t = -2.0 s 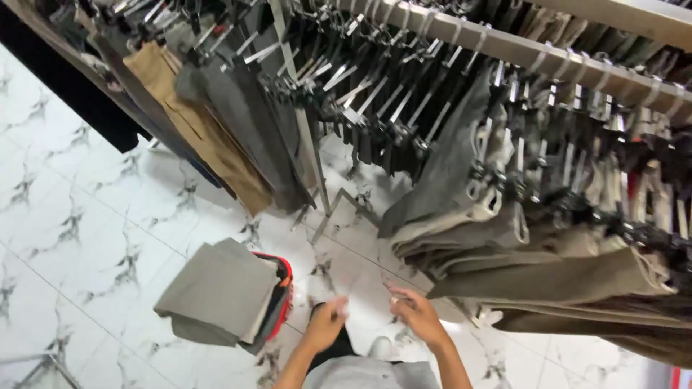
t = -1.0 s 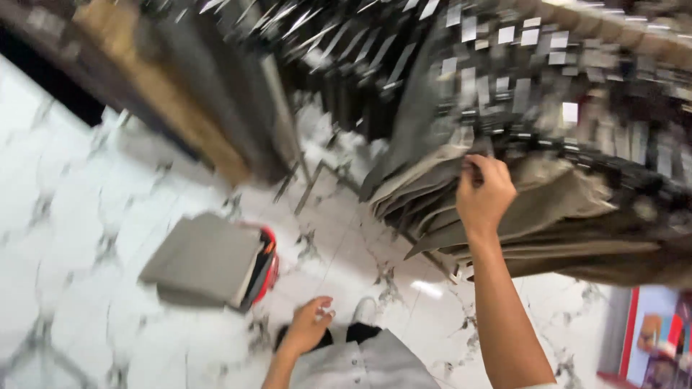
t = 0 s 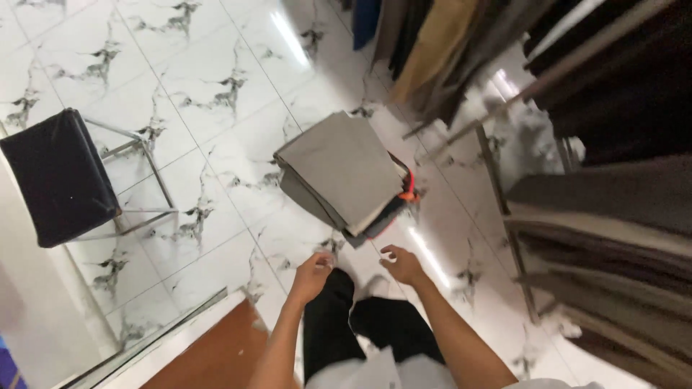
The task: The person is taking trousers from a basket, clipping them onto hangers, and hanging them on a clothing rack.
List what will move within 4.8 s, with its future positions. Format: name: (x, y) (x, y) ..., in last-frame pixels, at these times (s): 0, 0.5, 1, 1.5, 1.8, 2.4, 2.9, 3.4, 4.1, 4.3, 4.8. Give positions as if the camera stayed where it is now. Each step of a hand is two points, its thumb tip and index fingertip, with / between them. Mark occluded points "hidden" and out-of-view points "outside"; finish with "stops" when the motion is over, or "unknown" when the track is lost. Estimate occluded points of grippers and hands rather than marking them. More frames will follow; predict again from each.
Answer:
light grey trousers: (341, 170) (341, 170) (343, 161) (342, 163) (341, 160) (376, 170) (360, 195) (359, 195) (374, 210) (374, 209) (364, 200)
left hand: (330, 265)/(331, 257) (341, 212)/(326, 199) (342, 215)/(326, 199) (342, 215)/(331, 197) (342, 217)/(333, 198) (327, 198)/(341, 186) (347, 212)/(328, 195) (376, 235)/(389, 223) (367, 226)/(375, 210) (362, 216)/(370, 205) (365, 223)/(363, 213)
right hand: (382, 261)/(381, 252) (348, 219)/(347, 197) (364, 208)/(359, 196) (354, 210)/(347, 189) (363, 203)/(353, 184) (416, 209)/(421, 198) (382, 224)/(412, 211) (405, 238)/(409, 218) (430, 268)/(448, 270) (428, 265)/(442, 266) (414, 246)/(416, 243)

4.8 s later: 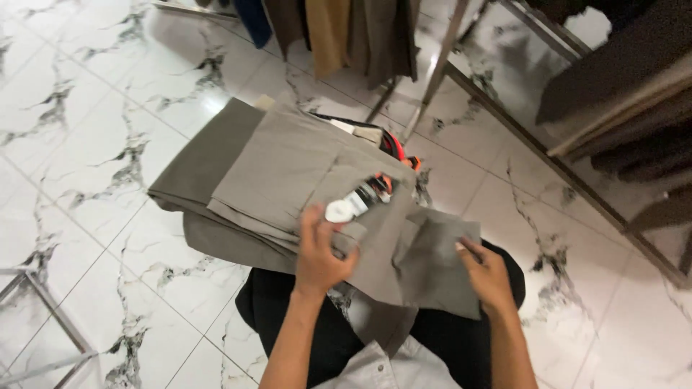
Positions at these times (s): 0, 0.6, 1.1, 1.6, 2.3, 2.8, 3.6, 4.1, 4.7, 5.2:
light grey trousers: (335, 205) (342, 140) hidden hidden hidden hidden hidden hidden hidden hidden
left hand: (351, 241)/(337, 224) (240, 207)/(262, 185) unknown
right hand: (458, 244)/(459, 240) (414, 169)/(458, 68) unknown

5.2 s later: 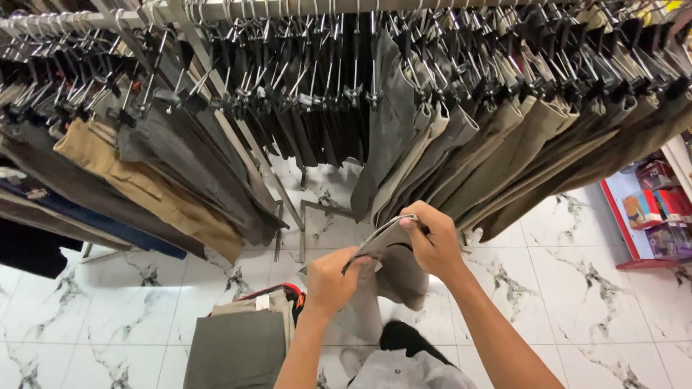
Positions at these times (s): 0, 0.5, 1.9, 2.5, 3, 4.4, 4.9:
light grey trousers: (387, 265) (373, 201) (371, 168) (375, 177) (394, 214) (508, 333) (490, 328)
black and metal clip hanger: (375, 59) (375, 59) (384, 62) (382, 46) (383, 168) (458, 296) (457, 299)
left hand: (371, 258)/(364, 253) (363, 183)/(365, 182) (381, 115)/(388, 106) (389, 109)/(392, 103) (395, 193)/(397, 163) (472, 289)/(470, 260) (476, 292)/(483, 267)
right hand: (401, 215)/(399, 226) (381, 156)/(380, 173) (395, 130)/(391, 147) (406, 142)/(403, 158) (421, 178)/(419, 191) (525, 299)/(523, 298) (511, 294)/(501, 286)

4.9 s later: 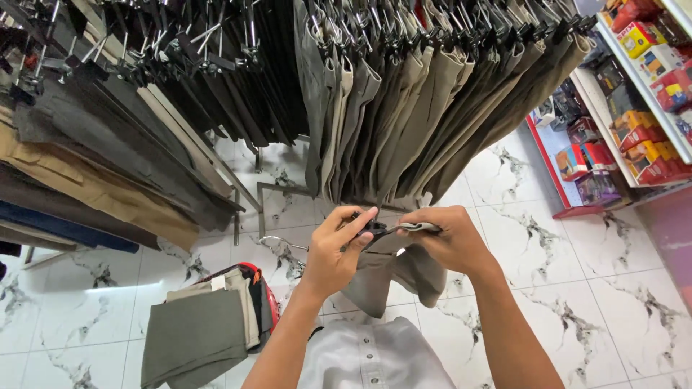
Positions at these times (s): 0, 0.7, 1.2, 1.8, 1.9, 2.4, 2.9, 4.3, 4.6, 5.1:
light grey trousers: (387, 265) (367, 266) (360, 269) (344, 273) (344, 268) (343, 269) (339, 270) (347, 268) (354, 235) (400, 225)
black and metal clip hanger: (346, 238) (328, 236) (322, 241) (319, 237) (319, 236) (305, 233) (285, 237) (292, 238) (323, 217) (378, 201)
left hand: (367, 231)/(374, 208) (339, 228)/(342, 199) (339, 232)/(346, 211) (342, 228)/(351, 206) (337, 232)/(347, 206) (309, 195)/(338, 213) (273, 190)/(309, 218) (310, 202)/(327, 191) (229, 256)/(235, 259) (316, 224)/(318, 213)
right hand: (407, 233)/(394, 226) (380, 228)/(370, 222) (373, 234)/(365, 228) (353, 234)/(352, 224) (351, 235)/(349, 226) (340, 237)/(342, 231) (348, 249)/(343, 236) (342, 230)/(335, 214) (395, 204)/(391, 188) (467, 190)/(479, 170)

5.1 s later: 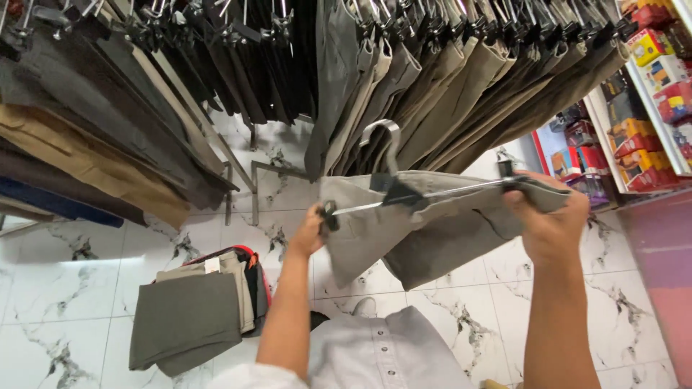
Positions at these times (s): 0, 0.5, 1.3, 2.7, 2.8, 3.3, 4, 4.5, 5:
light grey trousers: (422, 221) (420, 221) (412, 233) (377, 258) (377, 258) (376, 250) (375, 253) (378, 257) (380, 257)
black and metal clip hanger: (400, 194) (434, 183) (433, 202) (443, 214) (441, 214) (442, 209) (425, 202) (429, 198) (424, 197)
left hand: (327, 213)/(329, 202) (318, 191)/(326, 180) (364, 216)/(352, 191) (341, 211)/(344, 214) (346, 211)/(338, 213) (338, 209)/(337, 208) (364, 206)/(356, 212) (365, 211)/(356, 216) (368, 206)/(361, 211)
right hand: (507, 193)/(519, 173) (525, 199)/(525, 191) (510, 209)/(503, 208) (380, 221)/(387, 169) (382, 219)/(388, 169) (373, 212)/(371, 170) (397, 168)/(368, 192) (431, 159)/(387, 195) (422, 160)/(384, 196)

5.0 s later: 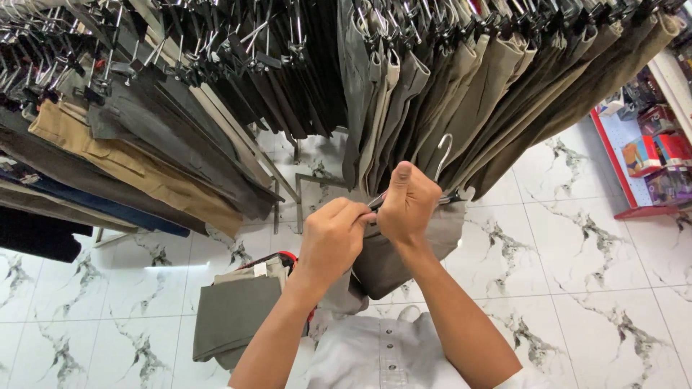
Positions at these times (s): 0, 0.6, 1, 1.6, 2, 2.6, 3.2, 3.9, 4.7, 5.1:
light grey trousers: (384, 259) (387, 249) (387, 259) (388, 262) (383, 248) (425, 221) (488, 227) (482, 225) (458, 203) (440, 225)
black and metal clip hanger: (424, 200) (419, 197) (429, 206) (421, 206) (422, 205) (443, 171) (544, 193) (557, 205) (516, 202) (467, 209)
left hand: (374, 211)/(367, 215) (367, 204)/(362, 208) (382, 209)/(376, 211) (377, 212)/(380, 217) (343, 196)/(332, 197) (333, 192)/(326, 181) (351, 271)/(350, 261) (356, 266)/(359, 259) (357, 269)/(359, 263) (370, 267)/(372, 259)
right hand: (417, 165)/(387, 200) (392, 182)/(368, 187) (415, 178)/(383, 192) (430, 182)/(389, 204) (417, 216)/(418, 202) (432, 176)/(416, 149) (542, 191)/(536, 184) (551, 203)/(544, 195) (513, 205)/(507, 192) (463, 222)/(458, 219)

